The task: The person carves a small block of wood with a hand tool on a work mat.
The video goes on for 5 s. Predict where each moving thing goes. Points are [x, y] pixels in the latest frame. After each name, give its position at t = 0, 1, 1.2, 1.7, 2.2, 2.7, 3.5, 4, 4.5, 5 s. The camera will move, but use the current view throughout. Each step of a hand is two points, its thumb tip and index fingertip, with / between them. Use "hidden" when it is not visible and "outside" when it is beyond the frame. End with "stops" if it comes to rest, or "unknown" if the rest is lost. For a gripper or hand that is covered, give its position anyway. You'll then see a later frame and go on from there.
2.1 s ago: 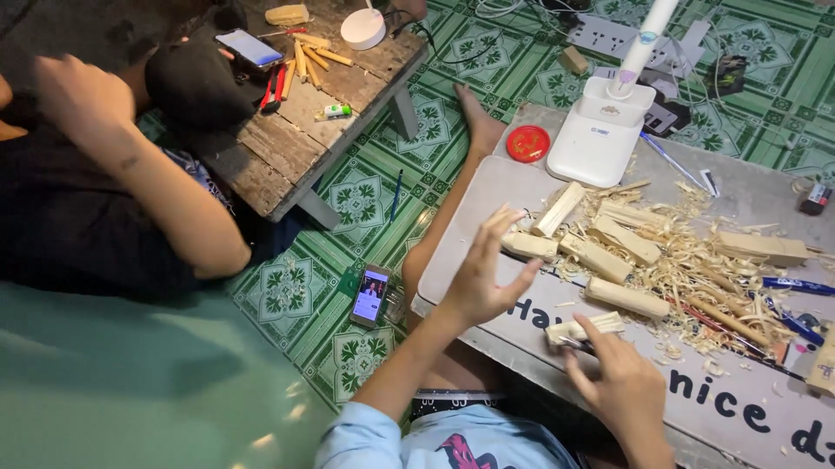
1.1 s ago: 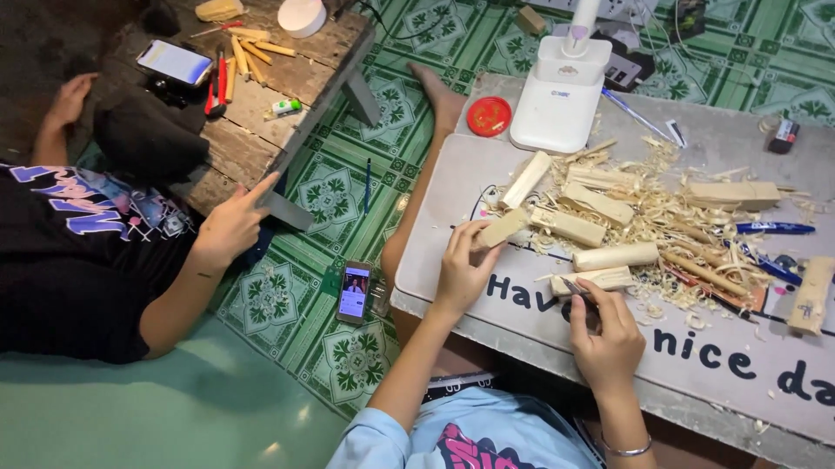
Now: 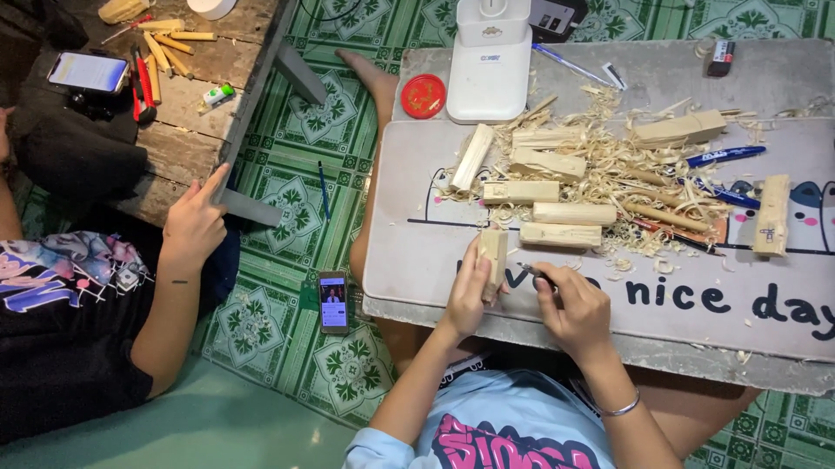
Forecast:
wood block with tapered end: [492, 261] [496, 267] [498, 265] [503, 271] [500, 273] [499, 266] [506, 269] [511, 272] [508, 283] [507, 279]
small carving tool with metal blade: [540, 276] [519, 278] [521, 279] [591, 305] [580, 293] [531, 278] [522, 278] [533, 269] [528, 285] [528, 290]
left hand: [481, 256]/[493, 226] [490, 263]/[501, 231] [492, 264]/[500, 229] [496, 267]/[499, 230] [493, 267]/[501, 228] [485, 256]/[501, 225] [493, 260]/[513, 233] [500, 263]/[521, 241] [496, 273]/[513, 239] [492, 270]/[510, 239]
right hand: [536, 279]/[535, 266] [523, 282]/[519, 266] [529, 288]/[525, 271] [597, 319]/[596, 298] [583, 301]/[580, 287] [530, 284]/[528, 269] [529, 282]/[525, 262] [539, 274]/[536, 255] [531, 286]/[529, 271] [528, 293]/[526, 279]

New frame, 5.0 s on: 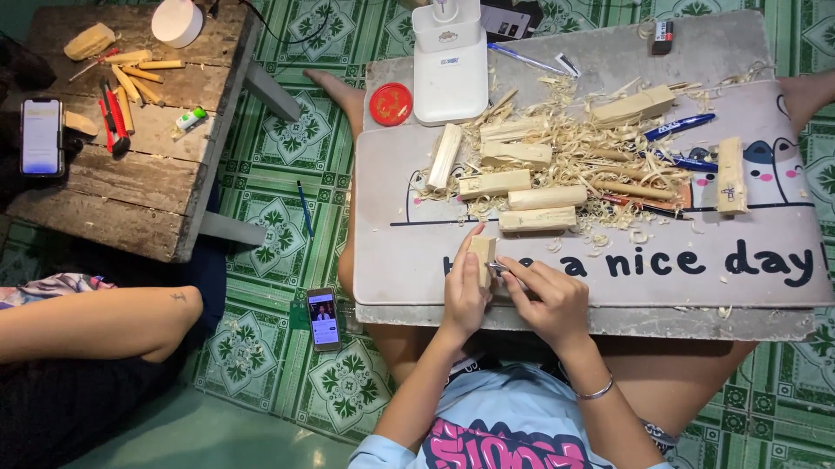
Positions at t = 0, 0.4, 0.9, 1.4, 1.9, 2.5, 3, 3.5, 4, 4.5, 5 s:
wood block with tapered end: [481, 261] [482, 260] [486, 260] [521, 279] [493, 261] [481, 263] [479, 262] [481, 262] [486, 264] [488, 267] [494, 270]
small carving tool with metal blade: [504, 270] [503, 265] [505, 267] [514, 268] [523, 269] [507, 284] [506, 286] [505, 281] [511, 274] [515, 271] [523, 264]
left hand: [468, 254]/[482, 224] [471, 254]/[485, 223] [472, 256]/[488, 225] [497, 276]/[514, 246] [477, 248]/[497, 223] [464, 248]/[488, 227] [458, 247]/[484, 225] [461, 247]/[486, 228] [468, 252]/[496, 235] [472, 250]/[498, 233] [479, 252]/[505, 235]
right hand: [504, 273]/[501, 259] [506, 267]/[502, 256] [506, 262]/[503, 251] [536, 248]/[530, 239] [524, 268]/[520, 257] [507, 285]/[511, 280] [505, 287]/[507, 280] [510, 281]/[507, 275] [512, 278]/[512, 272] [513, 273]/[514, 267] [520, 263]/[522, 264]

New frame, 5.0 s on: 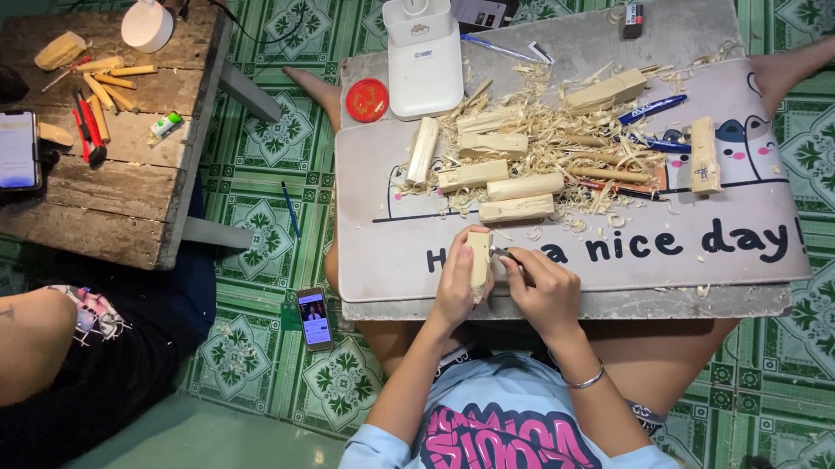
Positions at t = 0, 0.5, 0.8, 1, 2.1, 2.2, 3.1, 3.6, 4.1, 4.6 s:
small carving tool with metal blade: [508, 255] [522, 240] [491, 273] [491, 280] [489, 278] [489, 278] [499, 256] [497, 247] [560, 235] [493, 277]
left hand: [463, 245]/[489, 227] [461, 249]/[480, 220] [451, 245]/[471, 220] [448, 244]/[474, 219] [452, 244]/[479, 222] [451, 244]/[479, 222] [459, 244]/[485, 223] [457, 242]/[482, 220] [465, 257]/[489, 232] [454, 243]/[472, 211]
right hand: [504, 254]/[507, 255] [520, 245]/[517, 245] [491, 278]/[493, 273] [491, 280]/[492, 273] [490, 278]/[490, 269] [490, 277]/[491, 270] [497, 256]/[498, 252] [495, 248]/[498, 245] [559, 233]/[550, 236] [493, 275]/[494, 271]

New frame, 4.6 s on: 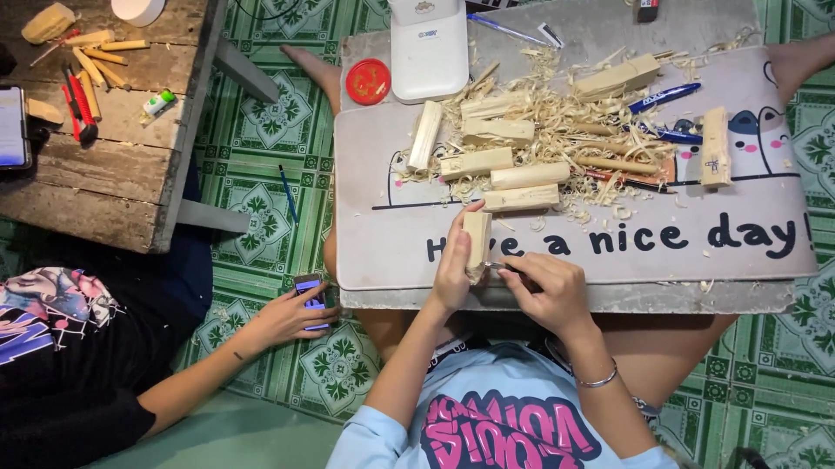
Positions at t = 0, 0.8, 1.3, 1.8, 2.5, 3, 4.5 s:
small carving tool with metal blade: [501, 267] [493, 264] [490, 255] [502, 234] [501, 254] [501, 269] [490, 269]
left hand: [462, 231]/[481, 199] [452, 230]/[472, 203] [458, 230]/[473, 203] [461, 230]/[477, 203] [477, 244]/[491, 217] [458, 239]/[477, 212] [450, 233]/[472, 215]
right hand: [501, 265]/[502, 261] [492, 266]/[491, 258] [491, 255]/[491, 249] [498, 236]/[499, 230] [524, 220]/[524, 215] [505, 267]/[505, 263] [493, 270]/[492, 264]

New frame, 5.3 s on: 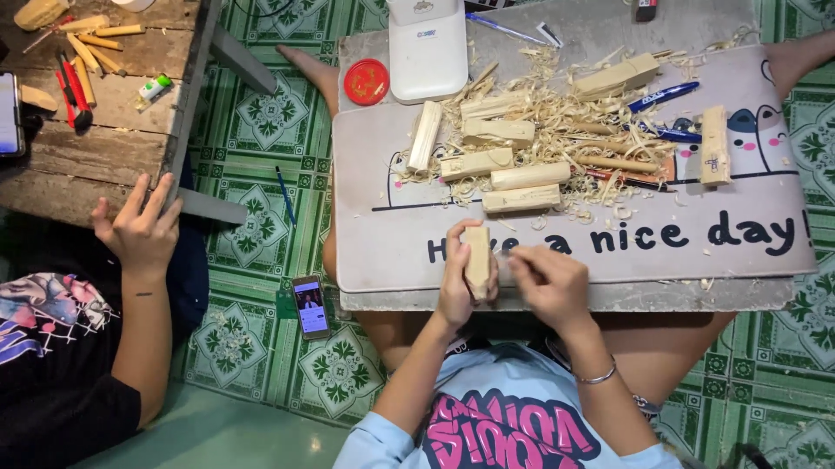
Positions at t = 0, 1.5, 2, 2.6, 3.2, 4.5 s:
wood block with tapered end: [478, 259] [500, 278] [466, 258] [404, 192] hidden [397, 205]
long pale rectangular wood block: [425, 135] [425, 135] [425, 135] [425, 135] [423, 142] [461, 242]
small carving tool with metal blade: [511, 257] [519, 222] [523, 242] [523, 247] [523, 241] [481, 276]
left hand: [461, 242]/[478, 219] [473, 256]/[484, 235] [461, 244]/[460, 218] [429, 190]/[404, 157] [421, 141]/[415, 133] [446, 240]/[447, 202]
right hand: [515, 253]/[511, 254] [520, 233]/[514, 240] [527, 246]/[517, 243] [525, 248]/[515, 245] [524, 247]/[515, 244] [487, 277]/[491, 269]

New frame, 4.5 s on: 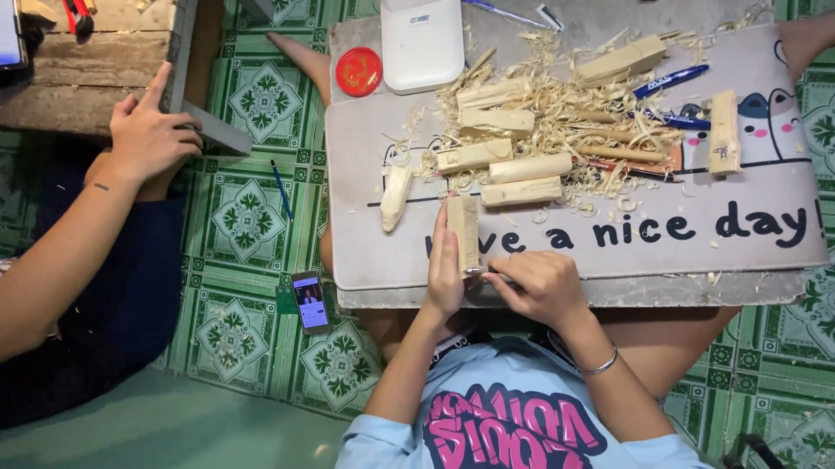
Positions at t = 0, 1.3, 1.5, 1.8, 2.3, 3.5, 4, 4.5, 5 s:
long pale rectangular wood block: [463, 234] [487, 243] [491, 246] [492, 246] [478, 235] [471, 241] [478, 245] [485, 250] [497, 259]
small carving tool with metal blade: [483, 270] [509, 241] [518, 234] [519, 234] [511, 242] [491, 267] [498, 260] [514, 242] [537, 221]
left hand: [447, 232]/[448, 194] [471, 246]/[480, 208] [475, 249]/[487, 210] [475, 247]/[490, 212] [470, 245]/[464, 204] [452, 239]/[465, 197] [461, 249]/[470, 206] [470, 253]/[480, 209] [485, 265]/[495, 222]
right hand: [489, 270]/[493, 262] [511, 243]/[514, 236] [519, 238]/[522, 232] [521, 235]/[525, 229] [512, 241]/[516, 238] [493, 268]/[498, 264] [501, 262]/[505, 259] [512, 245]/[517, 245] [533, 222]/[535, 226]

